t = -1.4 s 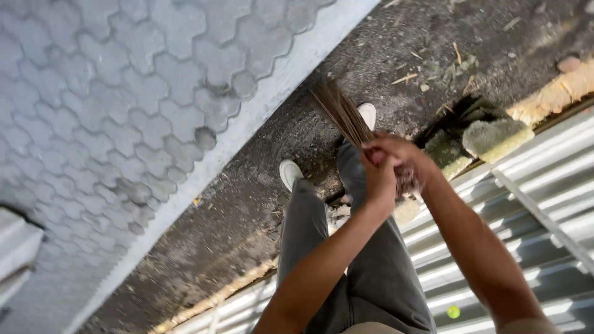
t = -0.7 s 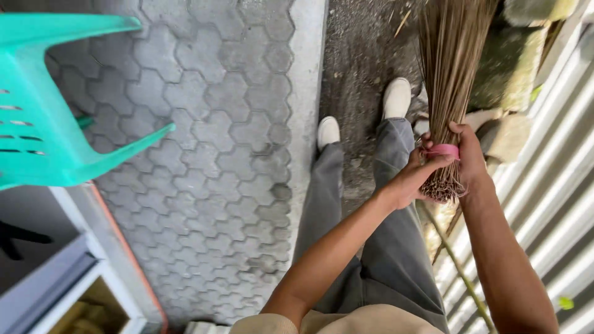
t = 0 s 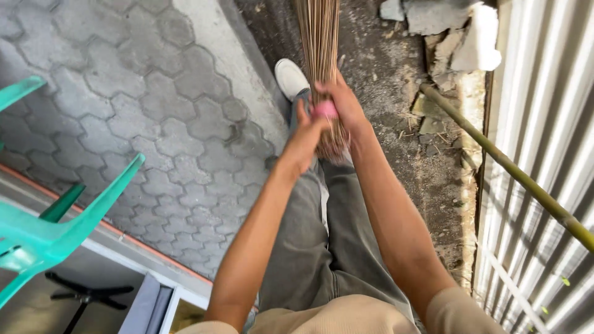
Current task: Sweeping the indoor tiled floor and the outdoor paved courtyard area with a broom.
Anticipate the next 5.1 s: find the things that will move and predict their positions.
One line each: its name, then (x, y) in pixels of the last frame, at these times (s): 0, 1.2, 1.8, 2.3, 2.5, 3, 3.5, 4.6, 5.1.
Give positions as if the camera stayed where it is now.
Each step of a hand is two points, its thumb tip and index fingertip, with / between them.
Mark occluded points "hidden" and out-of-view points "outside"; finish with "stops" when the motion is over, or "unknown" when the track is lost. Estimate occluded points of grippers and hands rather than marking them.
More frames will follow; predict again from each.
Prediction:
stick broom with pink band: (321, 60) (350, 78) outside outside outside (276, 34) outside outside outside
left hand: (336, 118)/(303, 98) (361, 112)/(358, 96) (307, 21)/(315, 6) outside outside (307, 17)/(307, 37) outside outside outside
right hand: (308, 85)/(321, 70) (345, 89)/(339, 95) (321, 6)/(318, 18) outside outside (293, 43)/(308, 47) outside outside outside

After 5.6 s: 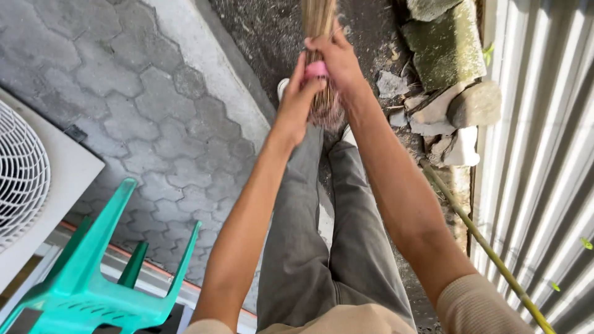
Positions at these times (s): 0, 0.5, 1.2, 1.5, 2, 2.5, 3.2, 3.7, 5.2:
stick broom with pink band: (319, 32) (356, 78) (311, 15) outside outside outside outside outside (251, 50)
left hand: (324, 84)/(305, 53) (360, 106)/(363, 98) (306, 67)/(308, 50) (366, 40)/(349, 4) outside outside outside outside (273, 21)/(269, 44)
right hand: (312, 48)/(322, 17) (348, 86)/(345, 94) (304, 50)/(304, 52) outside outside outside outside outside (271, 50)/(280, 49)

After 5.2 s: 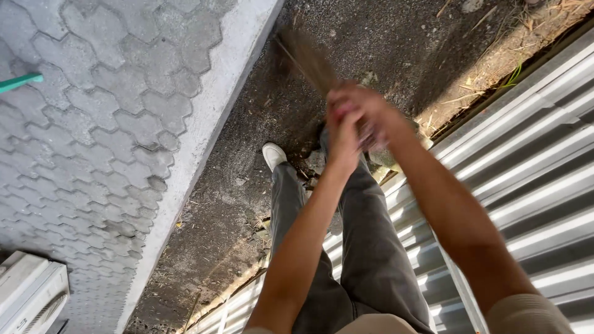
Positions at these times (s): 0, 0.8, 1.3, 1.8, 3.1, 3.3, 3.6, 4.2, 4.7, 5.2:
stick broom with pink band: (325, 82) (337, 54) (328, 121) (516, 46) (563, 59) outside outside outside outside outside
left hand: (366, 104)/(336, 93) (381, 75)/(352, 68) (381, 142)/(340, 138) (497, 102)/(444, 80) (574, 79)/(555, 81) outside (592, 102)/(559, 71) outside outside outside
right hand: (334, 100)/(332, 98) (346, 72)/(346, 73) (335, 133)/(341, 121) (506, 67)/(538, 40) (540, 56)/(510, 72) outside (571, 50)/(543, 69) outside outside outside

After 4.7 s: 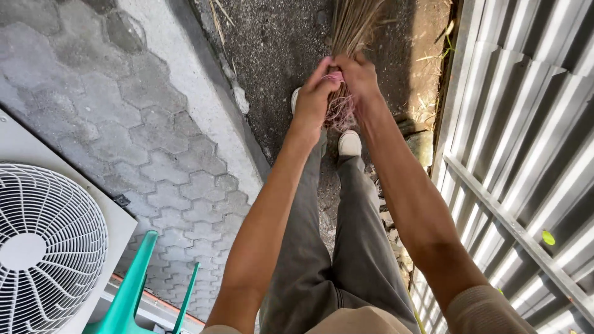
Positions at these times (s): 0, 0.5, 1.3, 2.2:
stick broom with pink band: (349, 42) (391, 61) outside (331, 110)
left hand: (342, 86)/(327, 60) (384, 88)/(385, 71) (364, 26)/(344, 5) (371, 115)/(376, 109)
right hand: (338, 64)/(343, 63) (383, 76)/(375, 76) (342, 1)/(348, 5) (363, 114)/(349, 118)

